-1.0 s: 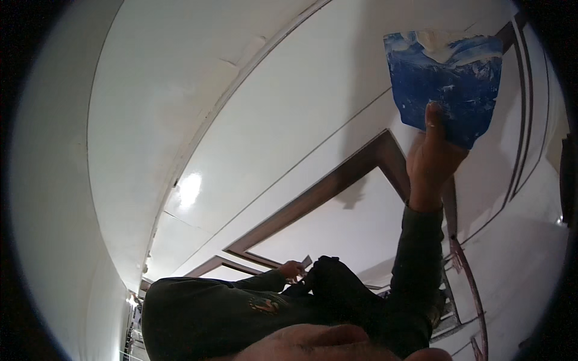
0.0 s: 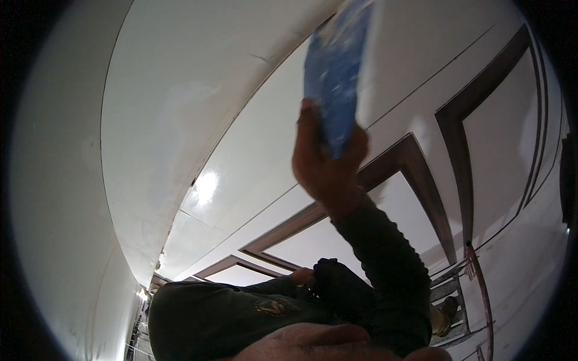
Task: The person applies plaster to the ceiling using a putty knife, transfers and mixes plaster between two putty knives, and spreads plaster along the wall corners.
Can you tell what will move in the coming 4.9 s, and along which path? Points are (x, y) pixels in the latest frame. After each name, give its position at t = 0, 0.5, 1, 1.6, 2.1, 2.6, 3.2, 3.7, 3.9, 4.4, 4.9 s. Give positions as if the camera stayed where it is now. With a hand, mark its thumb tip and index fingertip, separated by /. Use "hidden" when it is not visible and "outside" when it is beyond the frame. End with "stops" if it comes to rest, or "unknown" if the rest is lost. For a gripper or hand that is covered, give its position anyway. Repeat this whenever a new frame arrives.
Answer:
wide blue plastic putty knife: (337, 72) (387, 65) (318, 104) outside (214, 101) (452, 67) (302, 139) (467, 68) (459, 9) (251, 35) hidden
left hand: (312, 279)/(316, 277) (311, 282)/(315, 280) (317, 281)/(321, 279) (334, 277)/(335, 278) (336, 272)/(339, 275) (321, 277)/(324, 279) (308, 283)/(310, 284) (325, 275)/(327, 275) (329, 278)/(332, 277) (328, 281)/(330, 282) (338, 278)/(341, 277)
right hand: (315, 126)/(338, 85) (351, 98)/(369, 85) (295, 140)/(308, 120) outside/(469, 5) (239, 150)/(225, 114) (421, 96)/(439, 90) (312, 148)/(303, 125) (460, 83)/(475, 80) (460, 28)/(474, 28) (273, 87)/(285, 83) unknown

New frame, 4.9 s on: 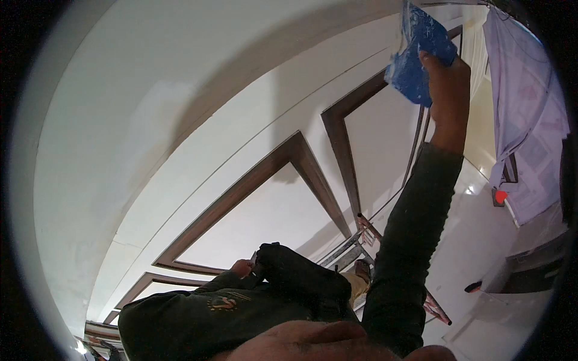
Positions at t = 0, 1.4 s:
wide blue plastic putty knife: (416, 54) (339, 138)
narrow metal putty knife: (253, 260) (243, 236)
left hand: (251, 269)/(253, 268) (244, 235)/(242, 230)
right hand: (422, 54)/(424, 49) (352, 159)/(371, 137)

